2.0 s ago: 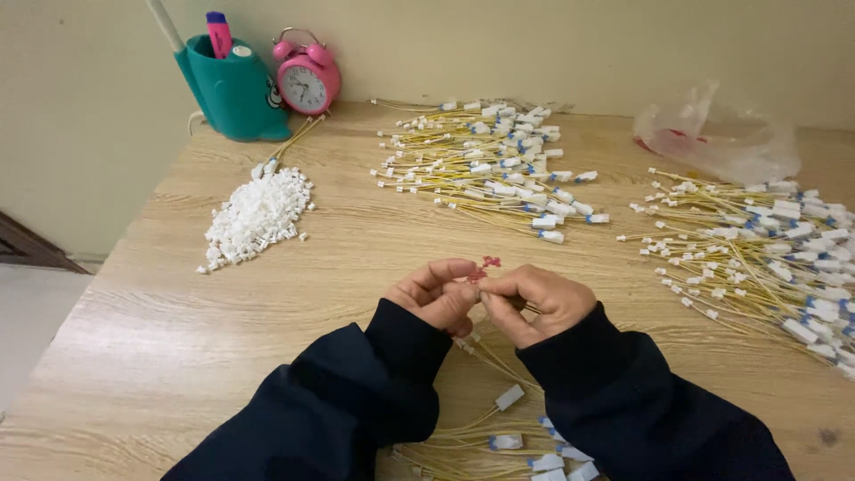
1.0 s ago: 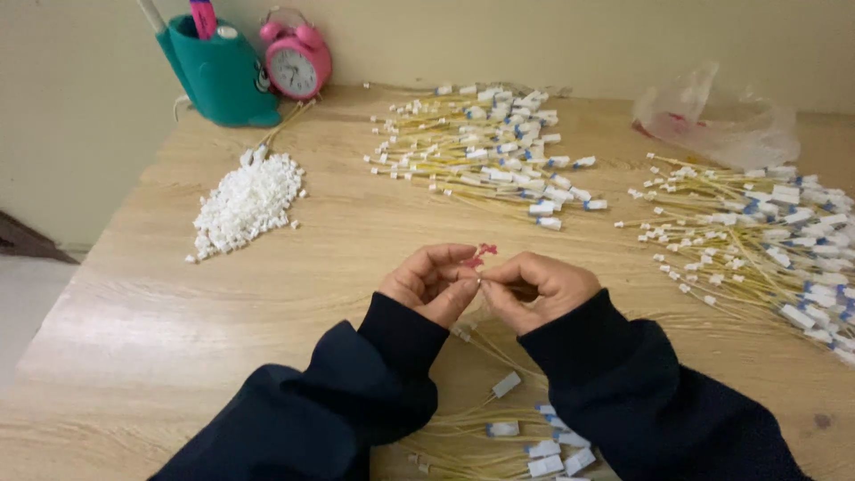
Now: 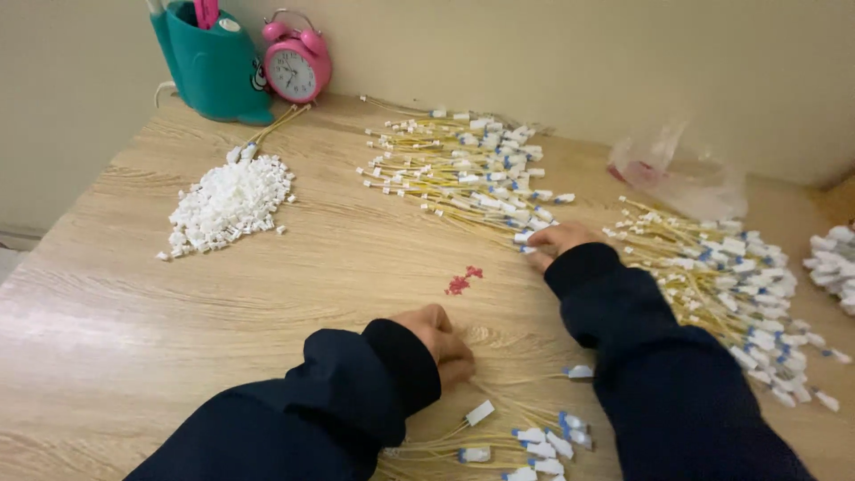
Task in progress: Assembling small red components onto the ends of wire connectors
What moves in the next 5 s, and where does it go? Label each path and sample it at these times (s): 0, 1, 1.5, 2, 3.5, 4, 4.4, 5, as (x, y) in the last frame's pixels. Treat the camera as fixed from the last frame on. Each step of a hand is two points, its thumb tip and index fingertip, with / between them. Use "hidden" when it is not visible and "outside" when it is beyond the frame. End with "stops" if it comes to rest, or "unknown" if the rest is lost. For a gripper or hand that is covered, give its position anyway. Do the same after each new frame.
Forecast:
yellow wire with white connectors: (532, 379) (515, 392) (515, 392) (515, 392) hidden hidden hidden hidden
yellow wire with white connectors: (488, 232) (478, 281) (493, 330) (483, 341) (480, 331) (478, 332) (477, 339) (477, 342)
small red component: hidden hidden (474, 270) (445, 287) (452, 280) (456, 290) (454, 291) hidden
left hand: (470, 365)/(472, 357) (417, 261)/(424, 255) (444, 323)/(446, 312) (436, 325)/(440, 318) (451, 290)/(454, 292) (448, 288)/(454, 294) stops
right hand: (529, 255)/(531, 240) (535, 294)/(535, 282) (484, 288)/(479, 280) (444, 289)/(442, 284) (455, 280)/(455, 280) (460, 279)/(455, 272) (451, 294)/(449, 279) (456, 290)/(450, 293)

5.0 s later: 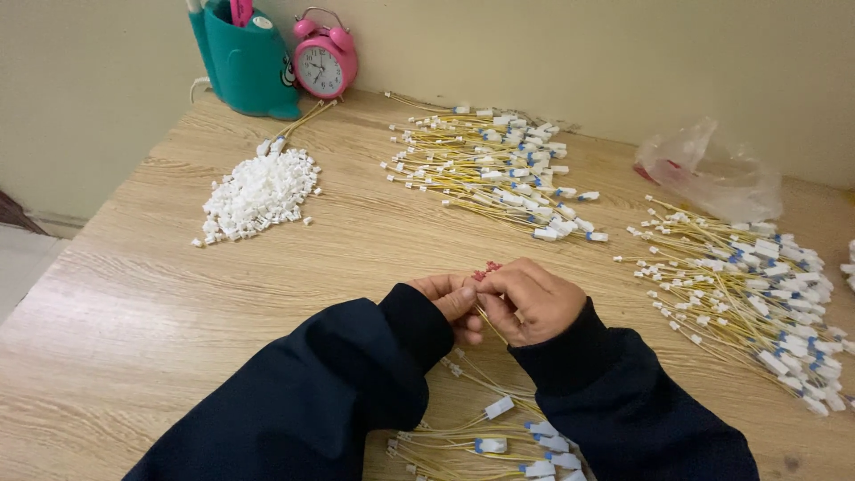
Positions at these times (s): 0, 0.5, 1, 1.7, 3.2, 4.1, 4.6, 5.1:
yellow wire with white connectors: (504, 337) (506, 336) (508, 335) (510, 337) (507, 328) (518, 308) (526, 309) (531, 370)
left hand: (475, 289)/(478, 297) (475, 288)/(479, 294) (477, 287)/(478, 293) (476, 291)/(478, 295) (473, 282)/(473, 295) (474, 279)/(475, 291) (476, 282)/(476, 294) (488, 341)/(487, 336)
right hand: (482, 286)/(475, 289) (479, 292)/(473, 288) (482, 294)/(482, 288) (482, 297)/(479, 290) (478, 296)/(473, 292) (483, 289)/(480, 275) (488, 287)/(484, 275) (544, 244)/(540, 235)

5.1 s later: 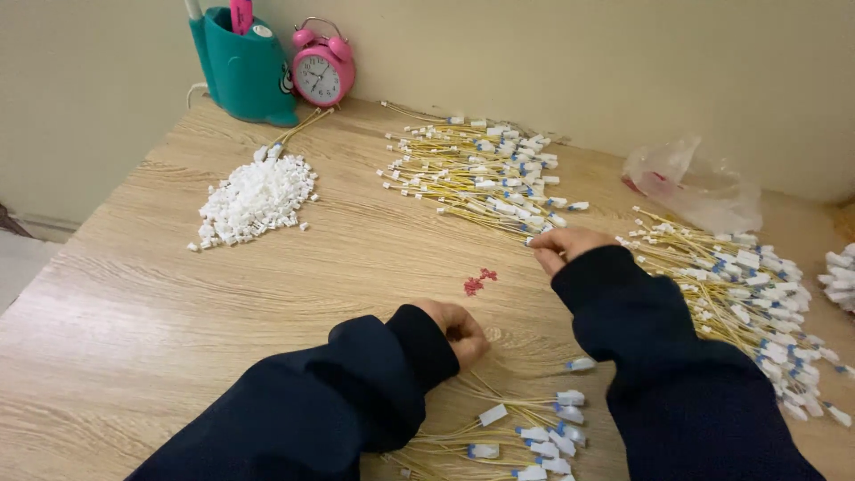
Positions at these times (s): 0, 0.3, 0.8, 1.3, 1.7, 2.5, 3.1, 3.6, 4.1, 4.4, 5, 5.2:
yellow wire with white connectors: (524, 374) (512, 385) stops
yellow wire with white connectors: (494, 224) (492, 223) (500, 228) (495, 244) (508, 288) (509, 297) (508, 331) (502, 334) (504, 333) (509, 331) (506, 337) (506, 337)
small red component: hidden hidden hidden hidden hidden hidden hidden (495, 276) (492, 274) (480, 297) stops
left hand: (482, 346)/(481, 342) (476, 371)/(480, 373) (466, 330)/(473, 319) (434, 262)/(430, 250) (439, 259)/(447, 254) (452, 276)/(455, 274) (465, 320)/(464, 306) (458, 319)/(460, 313) (458, 318)/(460, 311) (473, 308)/(475, 306) stops
right hand: (536, 252)/(532, 243) (518, 246)/(521, 233) (531, 228)/(532, 228) (541, 256)/(540, 258) (545, 292)/(547, 292) (550, 307)/(559, 304) (549, 311)/(542, 301) (501, 276)/(505, 272) (495, 278)/(500, 280) (480, 295)/(483, 297) stops

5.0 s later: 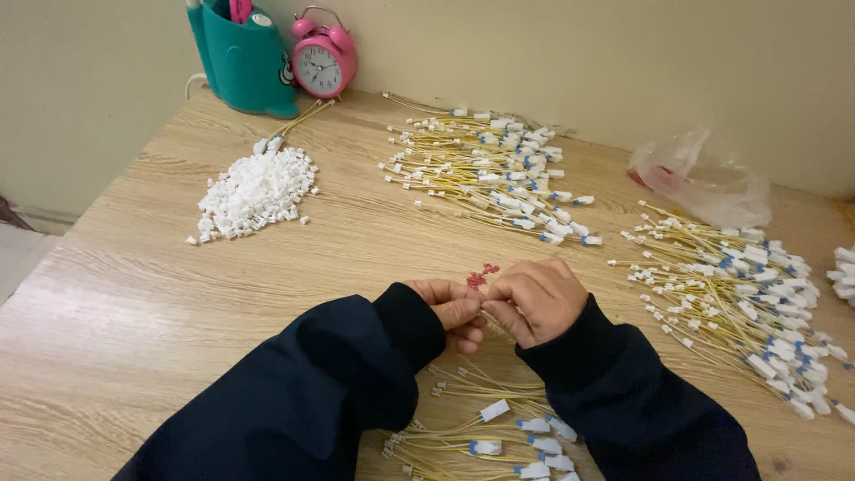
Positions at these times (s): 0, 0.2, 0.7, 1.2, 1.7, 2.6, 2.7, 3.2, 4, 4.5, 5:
yellow wire with white connectors: (510, 334) (510, 334) (507, 334) (491, 335) (481, 331) (468, 336) (467, 336) (463, 337) (462, 336) (462, 332) (456, 303)
left hand: (479, 305)/(481, 305) (479, 302)/(482, 303) (482, 301)/(485, 303) (480, 298)/(483, 299) (483, 300)/(486, 303) (480, 297)/(483, 303) (480, 297)/(484, 303) (479, 296)/(483, 304) (479, 298)/(481, 302) (481, 296)/(485, 297) (472, 292)/(476, 280)
right hand: (482, 301)/(491, 299) (482, 297)/(486, 297) (488, 294)/(487, 288) (486, 298)/(478, 291) (492, 295)/(484, 277) (488, 301)/(486, 298) (487, 300)/(488, 300) (489, 304)/(485, 289) (484, 304)/(482, 300) (487, 301)/(483, 293) (489, 303)/(487, 294)

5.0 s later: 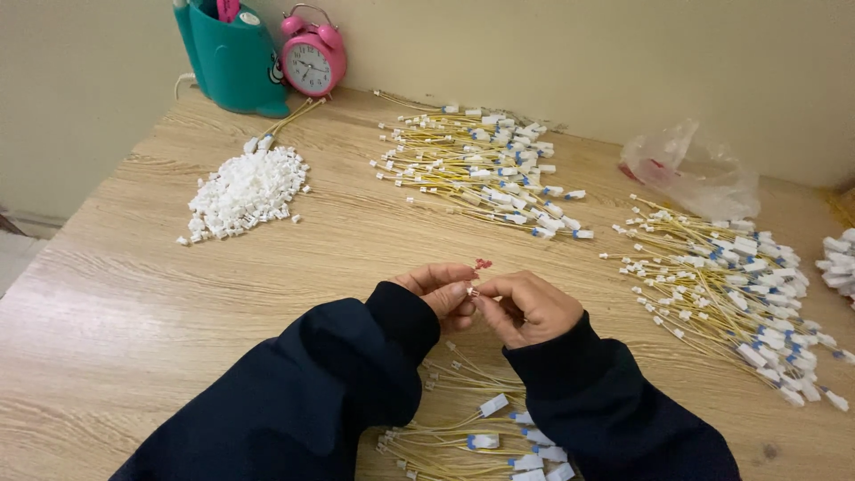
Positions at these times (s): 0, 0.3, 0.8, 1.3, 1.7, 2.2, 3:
yellow wire with white connectors: (449, 299) (448, 285) (447, 282) (441, 275) (449, 281) (454, 284) (499, 336)
left hand: (465, 287)/(469, 276) (467, 291)/(464, 273) (471, 293)/(463, 275) (468, 291)/(458, 269) (474, 296)/(465, 275) (472, 293)/(466, 264) (478, 319)/(489, 311)
right hand: (481, 298)/(479, 289) (481, 294)/(478, 290) (480, 297)/(475, 294) (481, 295)/(475, 284) (481, 302)/(479, 288) (491, 297)/(485, 281) (511, 275)/(507, 271)

